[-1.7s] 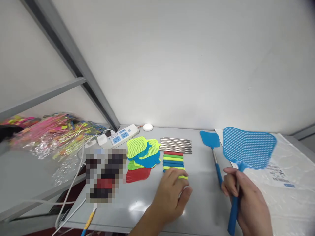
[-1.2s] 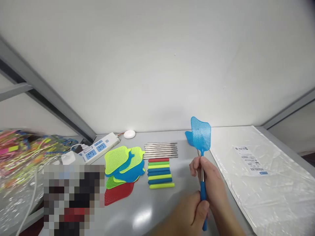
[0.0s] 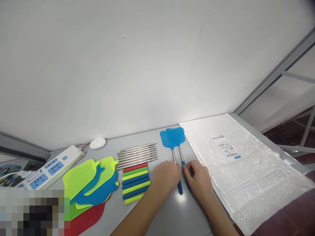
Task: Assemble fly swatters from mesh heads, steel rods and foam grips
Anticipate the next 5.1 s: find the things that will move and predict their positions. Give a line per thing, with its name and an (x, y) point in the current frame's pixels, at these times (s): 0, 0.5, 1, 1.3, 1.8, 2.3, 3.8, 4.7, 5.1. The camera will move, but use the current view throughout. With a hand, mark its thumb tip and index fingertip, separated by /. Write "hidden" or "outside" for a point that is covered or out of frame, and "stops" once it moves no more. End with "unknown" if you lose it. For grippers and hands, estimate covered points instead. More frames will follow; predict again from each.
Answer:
neon yellow foam grip: (135, 199) (135, 199) (135, 199) (113, 219) (124, 219) (143, 206) (137, 209) stops
telescopic steel rod: hidden hidden hidden hidden (137, 151) (138, 151) (135, 166) (177, 228) (184, 217)
blue mesh swatter head: (90, 186) (90, 186) (90, 186) (90, 186) (90, 186) (90, 186) (60, 231) outside outside
left hand: (178, 165)/(175, 173) (176, 161)/(173, 167) (176, 171)/(173, 182) (129, 225)/(135, 225) outside/(123, 226) (137, 212)/(140, 209) outside outside outside
right hand: (184, 166)/(188, 173) (184, 165)/(188, 173) (184, 165)/(188, 174) (175, 167)/(178, 171) (137, 150)/(139, 151) (137, 150)/(140, 152) (142, 174)/(140, 164) outside outside/(178, 226)

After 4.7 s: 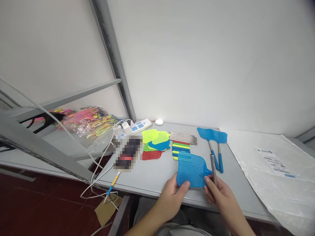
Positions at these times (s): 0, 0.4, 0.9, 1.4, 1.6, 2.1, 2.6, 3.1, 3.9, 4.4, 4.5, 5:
telescopic steel rod: (214, 169) (219, 169) (198, 154) (190, 150) (192, 146) (224, 171) (208, 167) (201, 173) (199, 180) (191, 168) (195, 173) (187, 180)
blue mesh swatter head: (192, 170) (171, 170) (167, 171) (173, 173) stops
blue foam grip: (176, 155) (176, 155) (176, 155) (179, 155) (181, 152) (201, 175) (194, 175) (178, 164) (183, 174) (172, 167) (172, 173) (167, 178)
left hand: (188, 180)/(191, 179) (166, 168)/(165, 170) (184, 179)/(186, 172) (187, 178)/(186, 167) (189, 181)/(189, 170) (189, 178)/(187, 166) (189, 179)/(192, 172) (179, 168)/(177, 166) (185, 176)/(183, 173) (173, 172)/(175, 167) (169, 170)/(173, 165) (150, 158)/(172, 169)
right hand: (206, 177)/(205, 182) (219, 177)/(211, 177) (197, 159)/(198, 165) (188, 155)/(190, 159) (190, 153)/(192, 158) (216, 175)/(216, 180) (205, 176)/(206, 181) (209, 179)/(203, 179) (203, 183)/(200, 179) (192, 172)/(194, 169) (196, 174)/(198, 174) (187, 182)/(188, 183)

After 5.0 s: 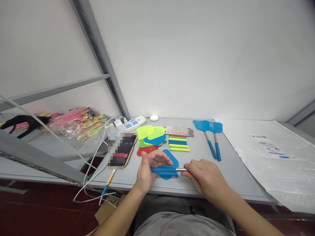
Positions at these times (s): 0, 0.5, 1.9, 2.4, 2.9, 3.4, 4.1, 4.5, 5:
telescopic steel rod: (184, 170) (177, 166) (188, 160) (188, 160) (188, 161) (196, 161) (196, 175) (193, 176) (206, 167)
blue mesh swatter head: (167, 164) (167, 164) (219, 147) (219, 149) (218, 149) (229, 147) (218, 155) (213, 158) (252, 144)
blue foam grip: (163, 170) (168, 168) (176, 169) (177, 167) (177, 167) (181, 173) (188, 184) (177, 182) (164, 178)
left hand: (142, 151)/(168, 160) (172, 164)/(169, 173) (181, 169)/(183, 166) (180, 169)/(182, 166) (180, 170)/(183, 166) (191, 167)/(194, 171) (197, 182)/(199, 187) (195, 180)/(194, 190) (191, 180)/(190, 186)
right hand: (184, 172)/(186, 174) (177, 166)/(176, 164) (224, 148)/(218, 152) (218, 149)/(215, 153) (217, 151)/(214, 156) (225, 149)/(225, 158) (200, 163)/(196, 170) (197, 168)/(201, 180) (210, 160)/(204, 164)

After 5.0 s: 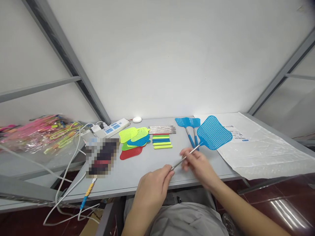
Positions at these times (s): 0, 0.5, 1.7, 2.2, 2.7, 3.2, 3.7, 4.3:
telescopic steel rod: (184, 159) (193, 153) (220, 146) (225, 150) (230, 145) (218, 150) (214, 150) (201, 152)
blue mesh swatter head: (214, 133) (255, 130) (300, 117) (299, 119) (299, 122) (298, 125) (295, 129) (295, 135)
blue foam grip: (147, 177) (133, 176) (130, 175) (137, 163) (143, 152) (114, 167) (118, 167) (106, 169)
left hand: (172, 173)/(172, 179) (150, 172)/(149, 178) (165, 164)/(161, 170) (142, 162)/(145, 170) (134, 160)/(145, 159) (124, 162)/(135, 159) (132, 162)/(142, 161) (115, 163)/(127, 161)
right hand: (186, 152)/(182, 157) (216, 138)/(210, 144) (216, 142)/(210, 148) (232, 143)/(224, 152) (238, 138)/(232, 146) (232, 141)/(224, 147) (226, 142)/(221, 148) (228, 144)/(217, 148)

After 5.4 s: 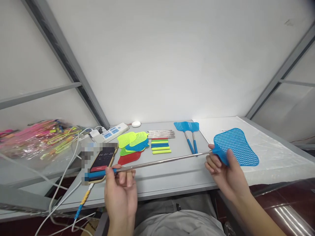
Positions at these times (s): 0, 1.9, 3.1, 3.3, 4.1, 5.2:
telescopic steel rod: (166, 161) (183, 172) (185, 168) (171, 176) (149, 175) (161, 169)
blue mesh swatter head: (235, 147) (220, 155) (179, 136) (141, 163) (81, 179) (76, 175)
blue foam grip: (101, 174) (166, 180) (192, 200) hidden hidden (213, 164)
left hand: (109, 168)/(118, 167) (160, 171)/(166, 172) (186, 187)/(188, 203) (166, 175)/(168, 180) (120, 170)/(125, 185) (102, 172)/(124, 166)

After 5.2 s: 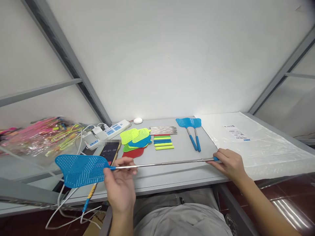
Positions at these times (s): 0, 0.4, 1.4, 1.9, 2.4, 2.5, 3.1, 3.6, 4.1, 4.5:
telescopic steel rod: (165, 164) (166, 164) (180, 159) (208, 136) (205, 132) (204, 132) (204, 133) (198, 133) stops
blue mesh swatter head: (82, 170) (93, 169) (159, 143) (205, 120) (205, 122) stops
blue foam grip: (217, 159) (213, 161) (189, 165) (210, 157) (203, 144) (204, 145) (202, 145) stops
left hand: (107, 167)/(128, 161) (100, 171)/(115, 166) (160, 159)/(166, 165) (160, 157)/(165, 163) (161, 158)/(163, 163) (161, 158)/(163, 163) (162, 158)/(164, 163) (160, 152)/(163, 152) (159, 156)/(160, 152) (159, 157)/(162, 155)
right hand: (209, 159)/(216, 161) (205, 162)/(212, 164) (187, 163)/(183, 162) (206, 140)/(205, 144) (201, 134)/(204, 132) (203, 135)/(205, 133) (203, 136)/(206, 132) (188, 130)/(189, 128) (160, 126)/(161, 128) (162, 127)/(162, 128)

